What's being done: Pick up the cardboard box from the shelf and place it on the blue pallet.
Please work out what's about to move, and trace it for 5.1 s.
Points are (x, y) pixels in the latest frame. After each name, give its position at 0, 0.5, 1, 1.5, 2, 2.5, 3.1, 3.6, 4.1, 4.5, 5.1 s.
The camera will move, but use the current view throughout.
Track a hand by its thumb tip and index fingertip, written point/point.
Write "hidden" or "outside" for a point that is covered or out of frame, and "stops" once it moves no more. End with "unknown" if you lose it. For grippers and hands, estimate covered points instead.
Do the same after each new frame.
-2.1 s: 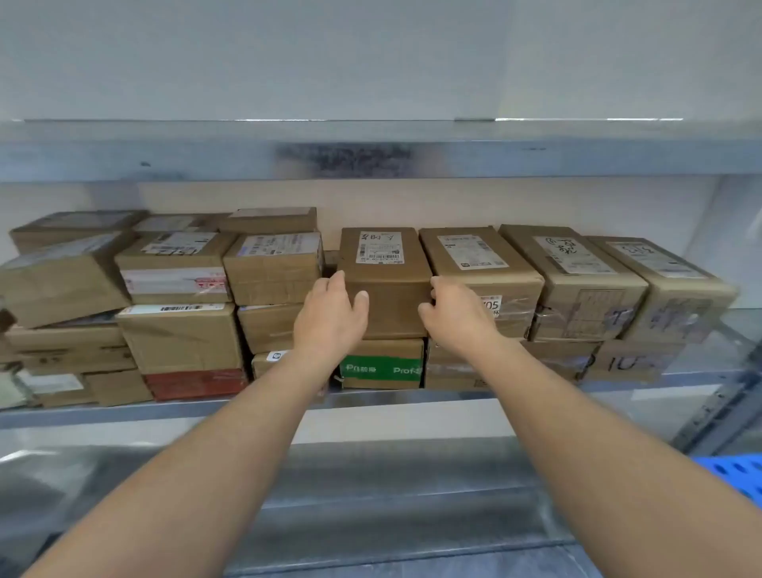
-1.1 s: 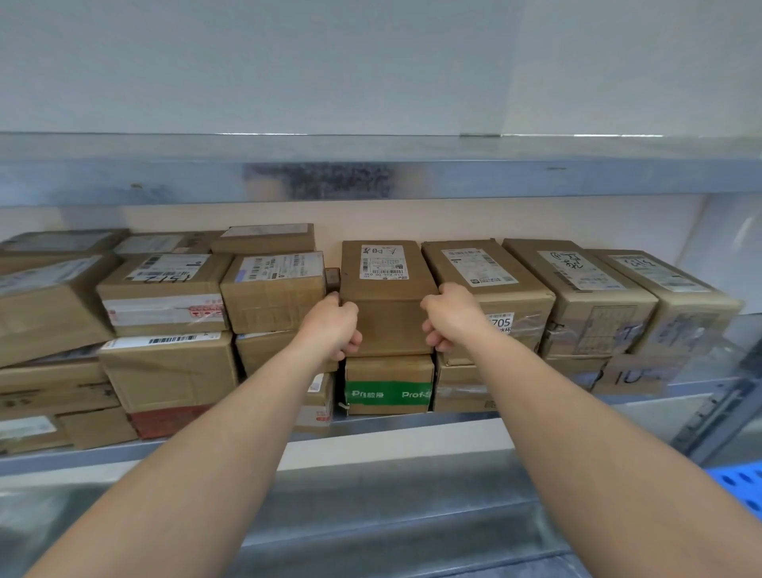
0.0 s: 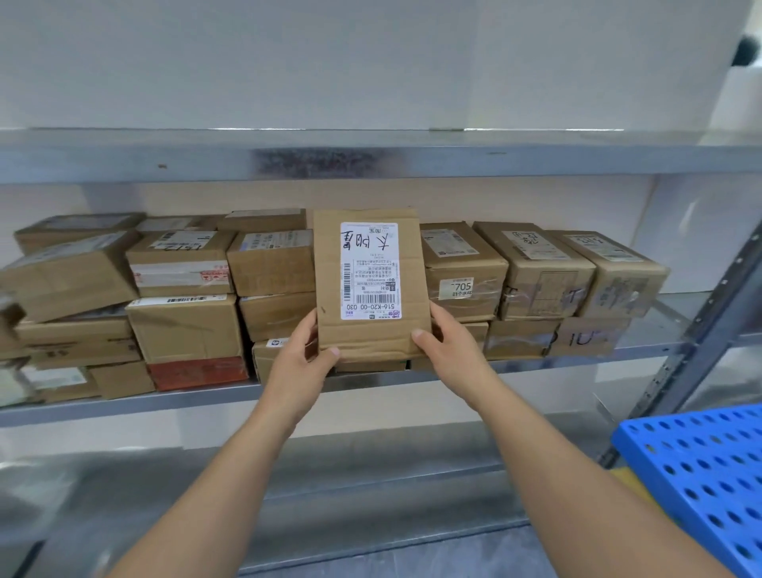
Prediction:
cardboard box with handwritten white label: (371, 286) (464, 335) (682, 375) outside outside outside outside outside outside stops
left hand: (335, 348)/(332, 301) (407, 417)/(400, 355) (610, 454)/(594, 375) outside outside (725, 436)/(741, 416) (725, 414)/(746, 405) (726, 416)/(743, 406) (723, 411)/(707, 392) (727, 419)/(702, 395) (559, 363)/(524, 330)
right hand: (417, 330)/(408, 299) (509, 399)/(507, 352) (700, 469)/(726, 411) outside outside outside outside outside outside outside (586, 385)/(598, 373)

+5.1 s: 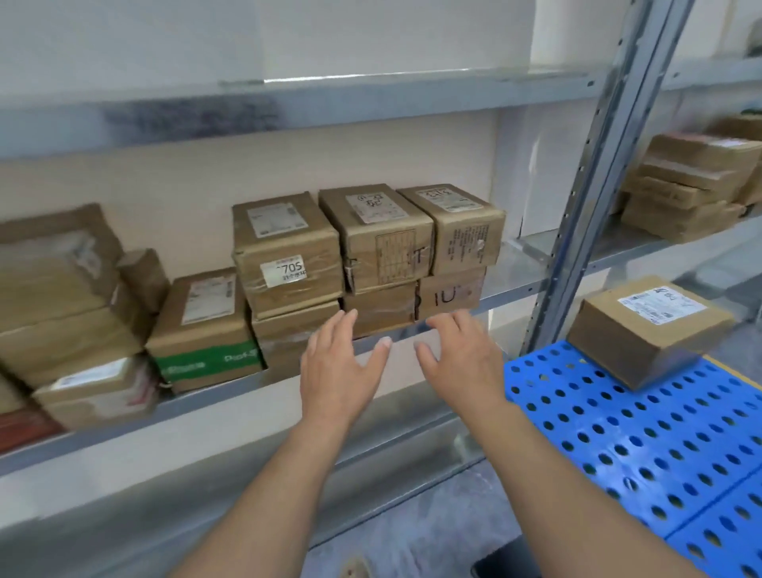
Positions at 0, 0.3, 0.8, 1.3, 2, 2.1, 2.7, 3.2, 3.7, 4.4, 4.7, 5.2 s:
cardboard box with 705 sticker: (286, 253) (286, 253) (290, 250) (269, 259) (323, 255) (360, 255) (539, 298) (546, 339) (554, 354) (563, 357) stops
left hand: (383, 334)/(351, 303) (297, 303)/(253, 276) (241, 238)/(221, 241) (211, 251)/(219, 256) (260, 345)/(246, 290) (296, 343)/(284, 288) (473, 337)/(480, 294) (491, 354)/(506, 321) (487, 371)/(513, 334) (489, 377)/(509, 366) stops
right hand: (421, 348)/(433, 333) (357, 307)/(367, 282) (315, 248)/(335, 220) (294, 246)/(303, 247) (367, 344)/(380, 281) (402, 350)/(418, 285) (561, 374)/(596, 329) (553, 380)/(583, 360) (541, 383)/(585, 386) (545, 424)/(566, 410) (550, 420)/(565, 405) (545, 419)/(558, 404)

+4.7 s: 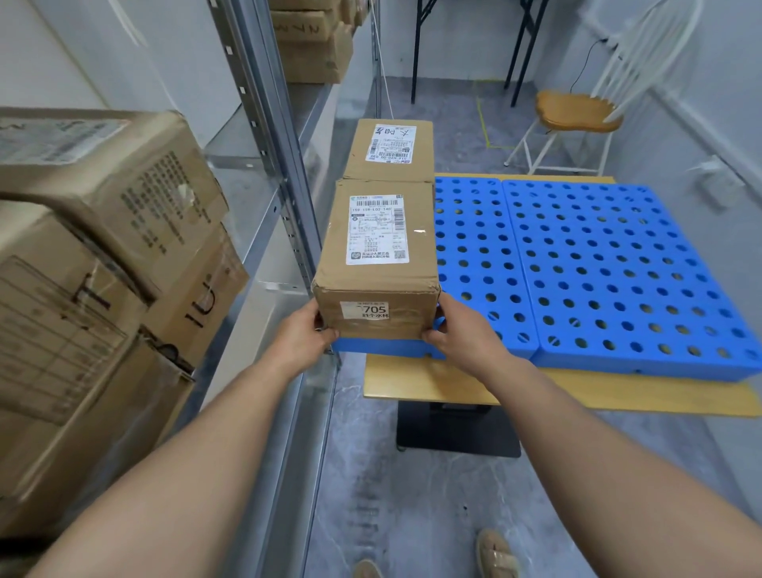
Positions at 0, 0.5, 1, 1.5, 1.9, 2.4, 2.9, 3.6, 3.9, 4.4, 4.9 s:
cardboard box with 705 sticker: (377, 256) (377, 256) (392, 244) stops
cardboard box with scribbled label and T mark: (54, 331) (54, 331) (54, 331) (54, 331) (54, 331) (54, 331) outside outside outside outside (456, 87)
left hand: (333, 334)/(338, 307) (331, 334)/(335, 305) (336, 344)/(296, 302) (318, 345)/(254, 305) (215, 466)/(20, 470) outside outside outside outside outside (436, 305)/(376, 206)
right hand: (423, 327)/(419, 302) (420, 331)/(417, 307) (447, 324)/(446, 294) (393, 338)/(404, 319) (268, 391)/(243, 342) (92, 340)/(70, 266) (4, 271)/(31, 198) outside (22, 424)/outside (344, 442)/(256, 214) (573, 245)/(565, 88)

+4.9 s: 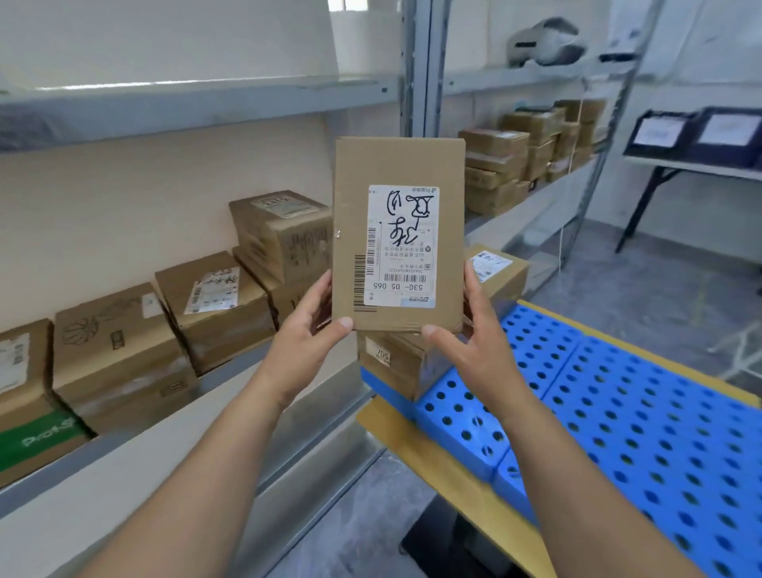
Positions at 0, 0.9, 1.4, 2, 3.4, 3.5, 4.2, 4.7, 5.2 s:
cardboard box with scribbled label and T mark: (399, 235) (570, 331) (554, 332) (544, 310) (551, 313) stops
cardboard box marked 3753: (285, 234) (285, 234) (285, 234) (285, 234) (285, 234) (285, 234) (285, 234) (283, 220) (289, 215)
left hand: (347, 320)/(338, 265) (519, 340)/(530, 315) (512, 300)/(521, 289) (481, 287)/(492, 285) (358, 338)/(349, 333) (339, 344)/(329, 337) (285, 275)/(256, 251) (276, 213)/(258, 228) (274, 227)/(265, 212)
right hand: (423, 327)/(463, 253) (571, 371)/(621, 350) (567, 364)/(607, 351) (553, 327)/(593, 323) (378, 329)/(376, 331) (360, 336)/(361, 336) (312, 266)/(332, 231) (322, 196)/(328, 211) (324, 231)/(315, 217)

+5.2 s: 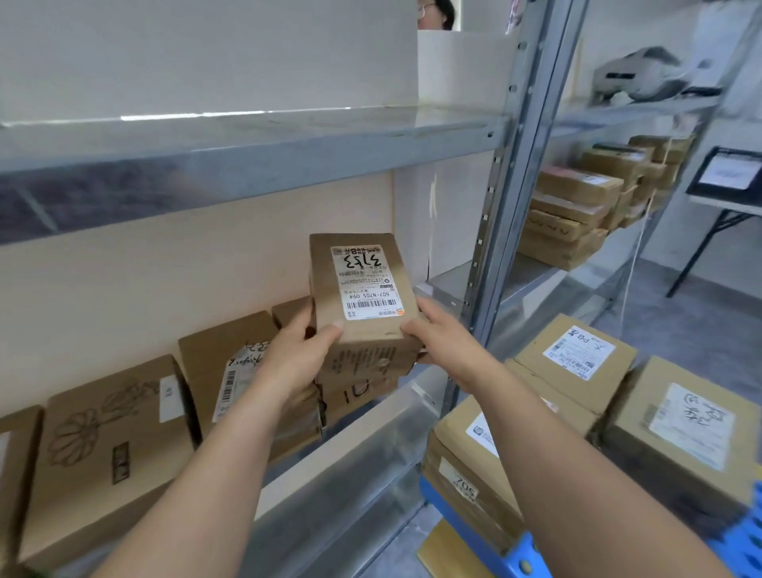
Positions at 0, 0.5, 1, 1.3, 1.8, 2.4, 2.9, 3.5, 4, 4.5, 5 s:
cardboard box marked 3753: (362, 303) (426, 303) (610, 390) (687, 469) (652, 575) (630, 552) (614, 529) (618, 515) stops
left hand: (339, 316)/(325, 288) (391, 393)/(376, 319) (581, 526)/(570, 421) outside/(654, 488) outside/(611, 557) (542, 483)/(547, 471) (548, 489)/(557, 463) (560, 492)/(563, 452) (497, 546)/(488, 487) (361, 556)/(327, 482) (93, 576)/(32, 509)
right hand: (403, 322)/(390, 297) (479, 403)/(488, 334) (695, 569)/outside outside outside outside outside (650, 564)/(697, 539) (515, 567)/(530, 539) (380, 557)/(399, 485) (142, 571)/(178, 482)

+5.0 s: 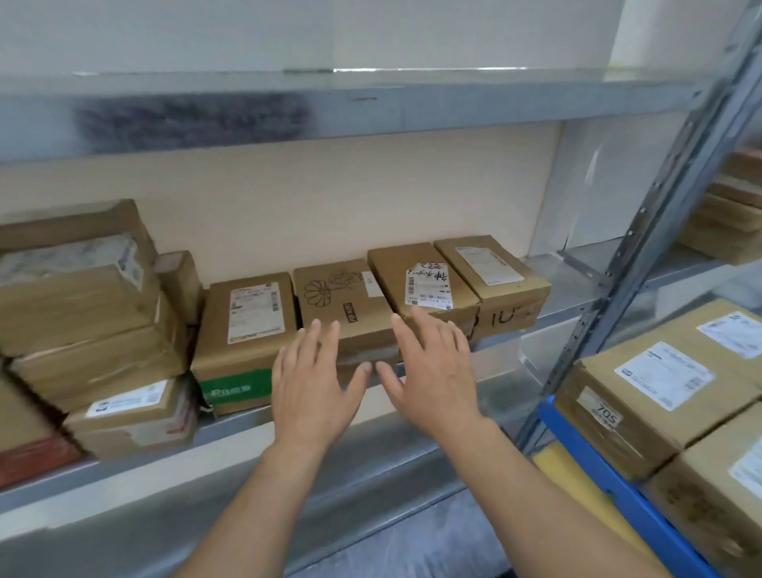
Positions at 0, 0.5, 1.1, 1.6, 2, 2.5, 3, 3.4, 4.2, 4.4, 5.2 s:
cardboard box marked IU: (494, 280) (494, 280) (494, 280) (512, 270) (525, 264) (563, 237) (598, 255) (669, 273) outside outside outside
left hand: (365, 352)/(330, 309) (370, 318)/(343, 278) (488, 283)/(468, 285) (506, 277)/(488, 275) (508, 288)/(499, 267) (548, 289)/(529, 244) (551, 313)/(548, 255) (600, 330)/(600, 262) outside outside outside
right hand: (382, 365)/(401, 323) (394, 328)/(412, 293) (527, 266)/(533, 252) (551, 275)/(549, 272) (559, 289)/(549, 270) (589, 286)/(602, 242) (614, 322)/(652, 272) (668, 351)/(744, 303) outside outside outside

